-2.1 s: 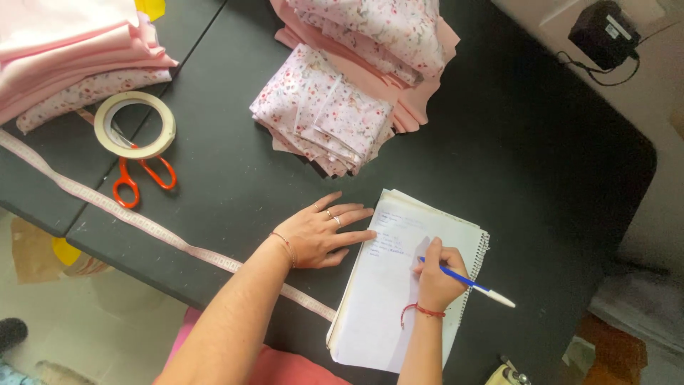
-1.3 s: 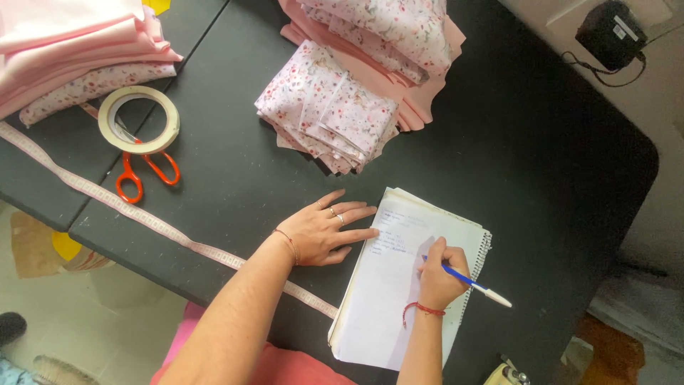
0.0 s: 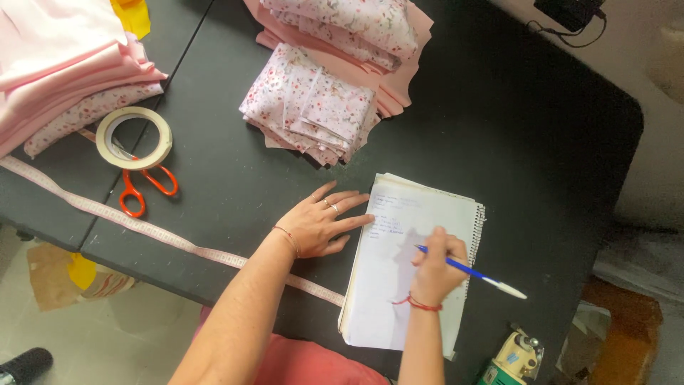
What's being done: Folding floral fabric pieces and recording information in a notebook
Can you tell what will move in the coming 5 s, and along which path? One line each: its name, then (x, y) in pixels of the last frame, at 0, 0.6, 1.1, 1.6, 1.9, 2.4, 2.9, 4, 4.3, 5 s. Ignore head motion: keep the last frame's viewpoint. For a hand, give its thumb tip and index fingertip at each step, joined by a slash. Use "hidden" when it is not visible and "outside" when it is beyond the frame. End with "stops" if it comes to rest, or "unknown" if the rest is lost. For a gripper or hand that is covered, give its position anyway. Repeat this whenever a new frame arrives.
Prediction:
blue and white ballpoint pen: (471, 273) (432, 255) (430, 253) (429, 253) (429, 253) (429, 254) (430, 255) (434, 253) (472, 260) (412, 229)
right hand: (440, 229)/(435, 252) (392, 213)/(389, 234) (392, 216)/(389, 238) (394, 217)/(390, 237) (396, 217)/(390, 238) (397, 216)/(393, 237) (399, 217)/(394, 239) (411, 219)/(403, 239) (456, 220)/(453, 241) (389, 194)/(380, 217)

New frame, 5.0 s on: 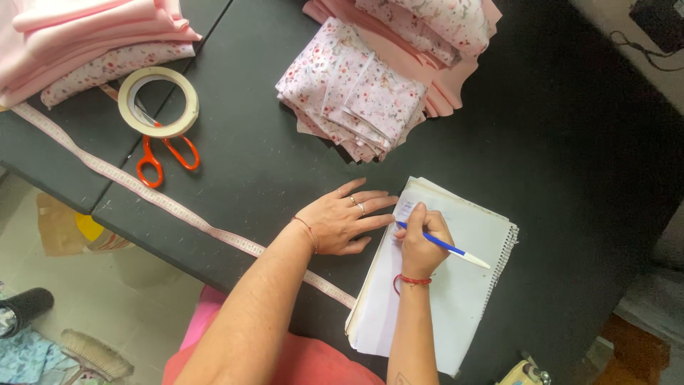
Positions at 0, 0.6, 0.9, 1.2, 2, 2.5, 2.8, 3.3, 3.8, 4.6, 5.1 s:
blue and white ballpoint pen: (441, 245) (483, 259) (447, 246) (442, 245) (441, 247) (441, 248) (525, 293) (481, 297) (441, 258) (437, 256) (491, 276)
right hand: (422, 203)/(408, 226) (466, 216)/(448, 235) (425, 206)/(412, 229) (420, 204)/(408, 229) (416, 206)/(405, 233) (416, 206)/(406, 230) (526, 249)/(506, 266) (459, 241)/(452, 261) (406, 213)/(403, 237) (409, 212)/(404, 235) (470, 234)/(460, 252)

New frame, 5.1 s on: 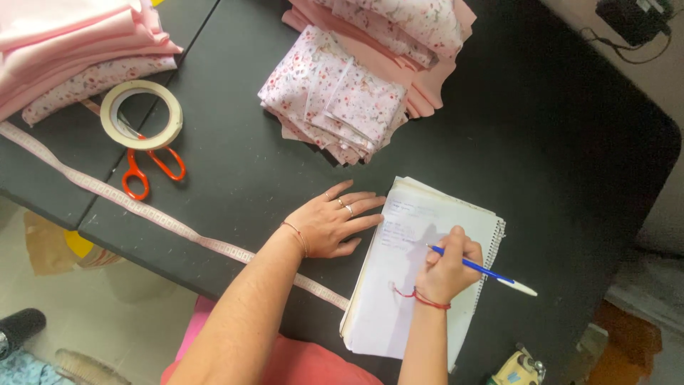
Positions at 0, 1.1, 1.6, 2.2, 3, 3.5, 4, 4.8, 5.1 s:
blue and white ballpoint pen: (481, 269) (426, 256) (523, 303) (475, 251) (435, 282) (426, 275) (426, 276) (429, 279) (440, 280)
left hand: (358, 240)/(382, 218) (357, 241)/(383, 218) (358, 245)/(383, 223) (351, 242)/(365, 215) (353, 250)/(376, 246) (351, 249)/(373, 245) (354, 253)/(371, 247) stops
right hand: (458, 229)/(450, 247) (390, 218)/(388, 242) (509, 292)/(511, 302) (424, 253)/(442, 249) (402, 234)/(396, 252) (392, 233)/(386, 249) (391, 236)/(385, 253) (394, 239)/(388, 251) (407, 239)/(397, 257)

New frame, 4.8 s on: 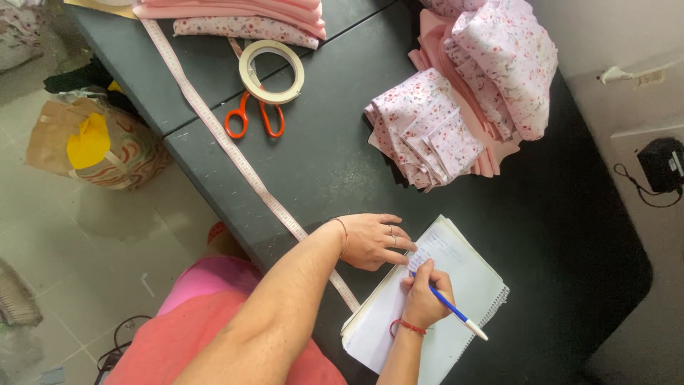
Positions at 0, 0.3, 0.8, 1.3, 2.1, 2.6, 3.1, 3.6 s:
blue and white ballpoint pen: (448, 305) (456, 310) (452, 310) (453, 310) (454, 313) (457, 312) (458, 314) (465, 314)
right hand: (428, 260)/(418, 269) (437, 265)/(422, 277) (432, 264)/(421, 275) (434, 264)/(423, 273) (438, 266)/(426, 277) (441, 268)/(428, 278) (443, 269)/(430, 281) (451, 275)/(434, 286)

